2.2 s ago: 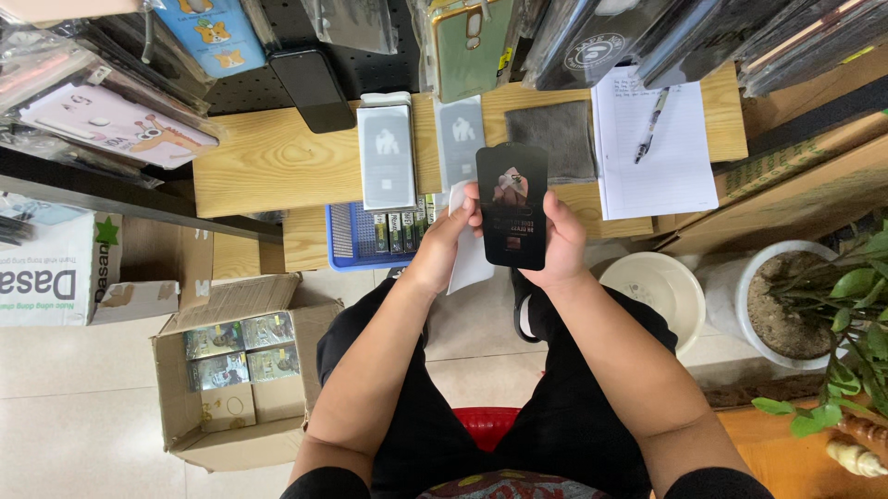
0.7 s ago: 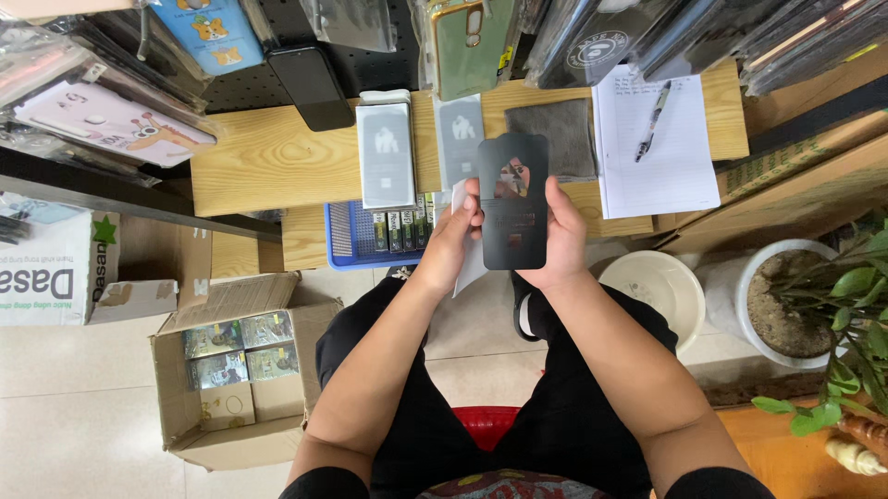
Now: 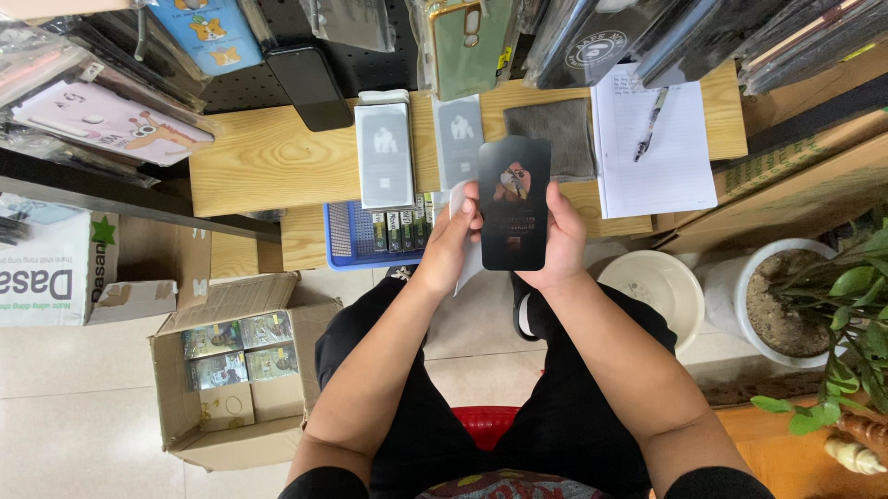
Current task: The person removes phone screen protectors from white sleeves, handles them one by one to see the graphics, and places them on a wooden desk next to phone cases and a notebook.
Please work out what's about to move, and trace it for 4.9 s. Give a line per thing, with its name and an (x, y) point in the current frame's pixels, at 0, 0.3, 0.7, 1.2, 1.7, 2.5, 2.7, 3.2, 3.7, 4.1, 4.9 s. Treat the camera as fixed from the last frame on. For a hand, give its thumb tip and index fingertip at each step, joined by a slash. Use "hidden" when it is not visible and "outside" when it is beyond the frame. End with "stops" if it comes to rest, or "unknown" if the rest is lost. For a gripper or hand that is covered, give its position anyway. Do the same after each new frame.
black screen protector with gorilla graphic: (513, 204) (513, 205) (513, 206) (514, 207) (556, 177) (551, 165) (540, 172) (481, 204) (477, 221) (471, 220) (483, 184)
white translucent sleeve: (468, 249) (466, 249) (463, 245) (458, 231) (458, 189) (468, 205) (471, 205) (477, 221) (477, 224) (471, 220) (483, 184)
left hand: (471, 204)/(481, 220) (471, 207)/(484, 216) (470, 210)/(484, 209) (457, 195)/(488, 193) (458, 194)/(456, 223) (471, 204)/(477, 196) (477, 208)/(481, 199) (486, 211)/(482, 203) (484, 208)/(480, 201) (470, 203)/(466, 194) (477, 203)/(442, 173)
right hand: (552, 188)/(514, 175) (553, 191)/(508, 173) (554, 195)/(509, 181) (550, 193)/(504, 183) (590, 181)/(568, 131) (569, 164)/(615, 136) (539, 177)/(601, 136) (498, 201)/(505, 169) (491, 209)/(495, 193) (479, 215)/(496, 170) (484, 198)/(523, 189)

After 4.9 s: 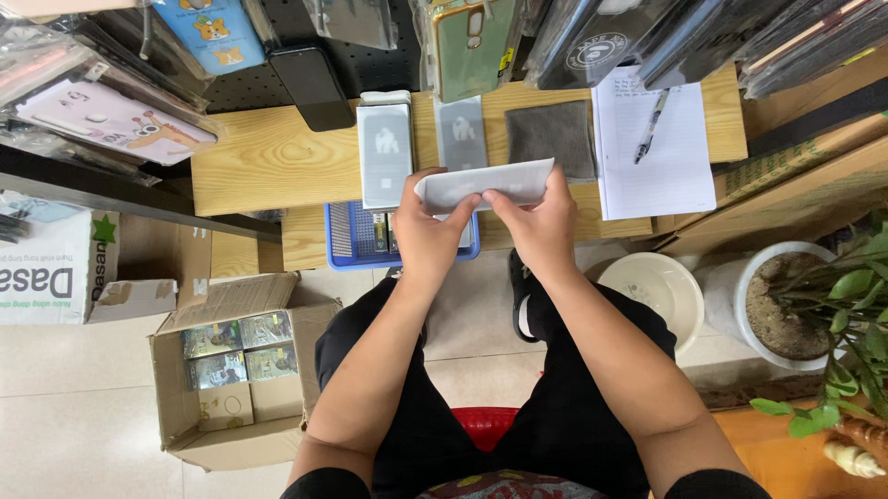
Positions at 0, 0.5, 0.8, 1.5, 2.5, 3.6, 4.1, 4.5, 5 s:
black screen protector with gorilla graphic: (486, 186) (483, 187) (475, 181) (458, 172) (481, 185) (467, 173) (456, 170) (386, 157) (382, 148)
white translucent sleeve: (486, 186) (483, 187) (475, 181) (458, 172) (481, 185) (467, 173) (456, 170) (386, 157) (382, 148)
left hand: (479, 204)/(444, 175) (473, 201)/(442, 181) (448, 190)/(437, 181) (433, 182)/(413, 154) (474, 200)/(438, 180) (432, 186)/(427, 179) (423, 175)/(436, 164) (374, 175)/(348, 148) (401, 180)/(376, 158)
right hand: (486, 200)/(525, 191) (490, 198)/(523, 193) (505, 186)/(514, 184) (482, 216)/(536, 137) (480, 202)/(519, 199) (504, 178)/(508, 192) (493, 196)/(482, 184) (466, 234)/(460, 205) (462, 243)/(457, 221)

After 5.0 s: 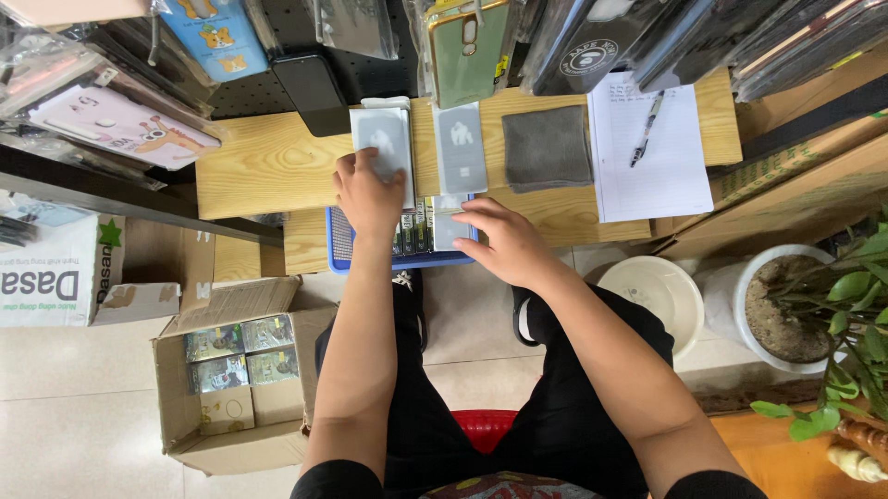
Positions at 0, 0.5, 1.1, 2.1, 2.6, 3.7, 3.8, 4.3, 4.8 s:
black screen protector with gorilla graphic: (461, 147) (461, 147) (466, 152) (478, 163) (469, 162) (532, 188) (532, 188) (482, 149) (462, 207)
white translucent sleeve: (461, 147) (461, 147) (466, 152) (478, 163) (469, 162) (532, 188) (532, 188) (482, 146) (462, 207)
screen protector in translucent gray sleeve: hidden hidden hidden (482, 114) (504, 160) (446, 152) (451, 138) stops
left hand: (401, 184)/(376, 163) (434, 186)/(419, 169) (462, 195)/(466, 207) (467, 210)/(450, 217) (465, 209)/(461, 208) (516, 245)/(511, 230) (514, 246)/(509, 230) (484, 217)/(472, 204) (395, 188)/(459, 156)
right hand: (460, 245)/(455, 224) (478, 219)/(477, 204) (498, 202)/(496, 196) (498, 206)/(494, 197) (504, 188)/(508, 188) (461, 222)/(450, 185) (458, 241)/(449, 198) (506, 228)/(484, 207) (453, 265)/(456, 284)

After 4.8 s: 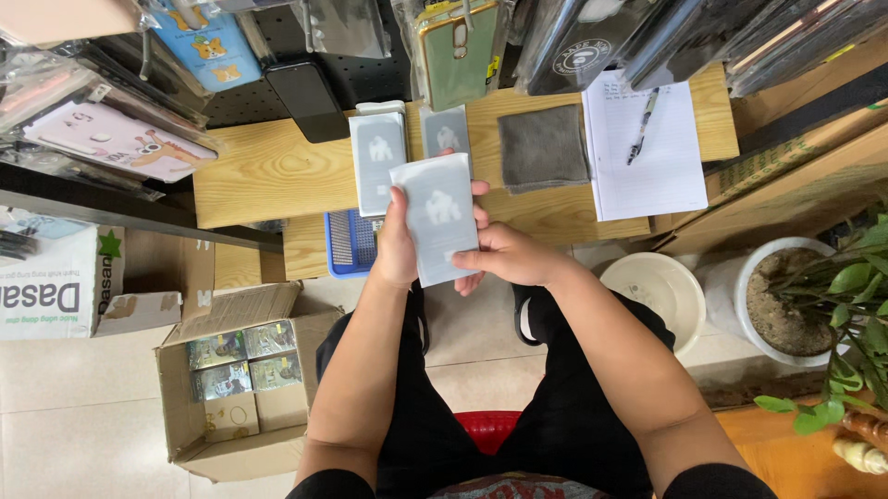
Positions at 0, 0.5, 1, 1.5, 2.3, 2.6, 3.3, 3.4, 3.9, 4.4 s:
black screen protector with gorilla graphic: (441, 219) (454, 198) (488, 215) (574, 183) (492, 237) (477, 232) (443, 217) (432, 212) (438, 213) (476, 242)
white translucent sleeve: (441, 219) (454, 218) (483, 244) (515, 285) (483, 307) (475, 298) (436, 287) (431, 282) (432, 283) (445, 251)
left hand: (391, 192)/(455, 158) (433, 189)/(500, 200) (463, 197)/(524, 224) (504, 243)/(565, 295) (457, 196)/(530, 219) (441, 194)/(508, 210) (405, 182)/(462, 182) (393, 175)/(451, 174) (397, 174)/(460, 175) (459, 198)/(503, 206)
right hand: (451, 267)/(455, 286) (452, 258)/(454, 256) (537, 198)/(501, 155) (645, 146)/(592, 108) (532, 186)/(499, 165) (511, 195)/(501, 152) (449, 284)/(424, 238) (443, 304)/(414, 259) (445, 305)/(416, 264) (508, 224)/(485, 177)

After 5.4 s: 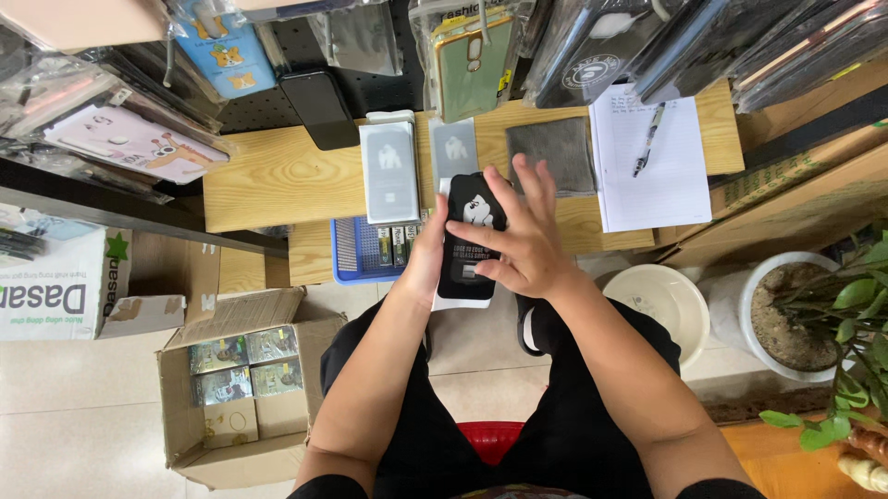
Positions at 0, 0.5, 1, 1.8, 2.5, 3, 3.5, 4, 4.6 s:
black screen protector with gorilla graphic: (470, 236) (487, 253) (476, 240) (461, 227) (410, 208) (398, 206) (421, 213) (409, 210) (435, 216)
white translucent sleeve: (459, 302) (465, 310) (464, 304) (429, 200) (426, 269) (415, 267) (440, 266) (425, 266) (424, 257)
left hand: (444, 189)/(504, 208) (472, 217)/(518, 224) (449, 205)/(498, 211) (430, 195)/(461, 192) (361, 179)/(428, 163) (343, 183)/(367, 147) (369, 188)/(399, 158) (359, 187)/(390, 157) (390, 182)/(413, 158)
right hand: (477, 279)/(447, 235) (505, 264)/(483, 202) (510, 232)/(500, 179) (491, 233)/(488, 186) (463, 280)/(447, 235) (449, 315)/(428, 264) (446, 324)/(420, 282) (460, 310)/(440, 266) (453, 335)/(430, 292)

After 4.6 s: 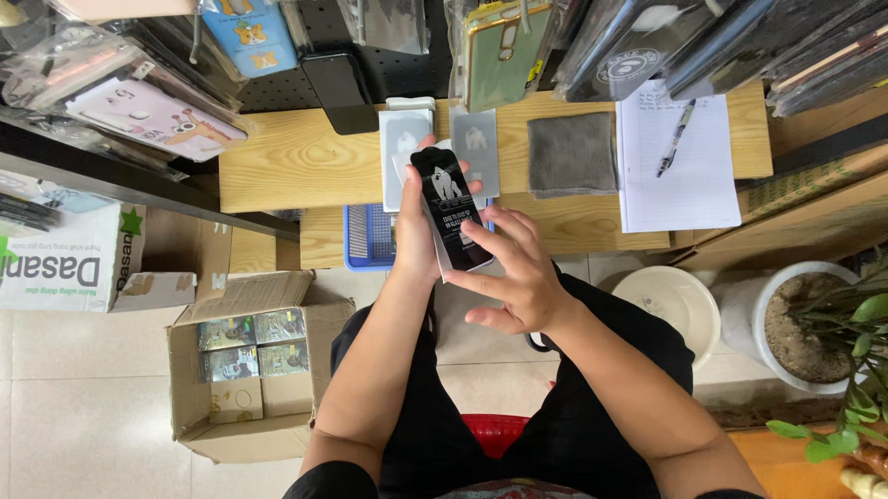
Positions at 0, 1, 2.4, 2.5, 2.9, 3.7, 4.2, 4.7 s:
black screen protector with gorilla graphic: (452, 208) (492, 231) (553, 199) (551, 201) (548, 194) (547, 199) (548, 200) (518, 187)
white translucent sleeve: (438, 249) (477, 237) (463, 218) (467, 220) (472, 223) (475, 225) (467, 202) (467, 206)
left hand: (408, 172)/(432, 148) (476, 195)/(498, 173) (465, 184)/(505, 178) (471, 185)/(507, 178) (478, 174)/(501, 177) (487, 176)/(509, 179) (454, 186)/(477, 210) (459, 186)/(467, 208)
right hand: (468, 330)/(446, 285) (526, 261)/(487, 221) (600, 201)/(526, 186) (597, 204)/(522, 188) (587, 196)/(540, 171) (588, 201)/(530, 185) (588, 201)/(532, 183) (499, 221)/(543, 159)

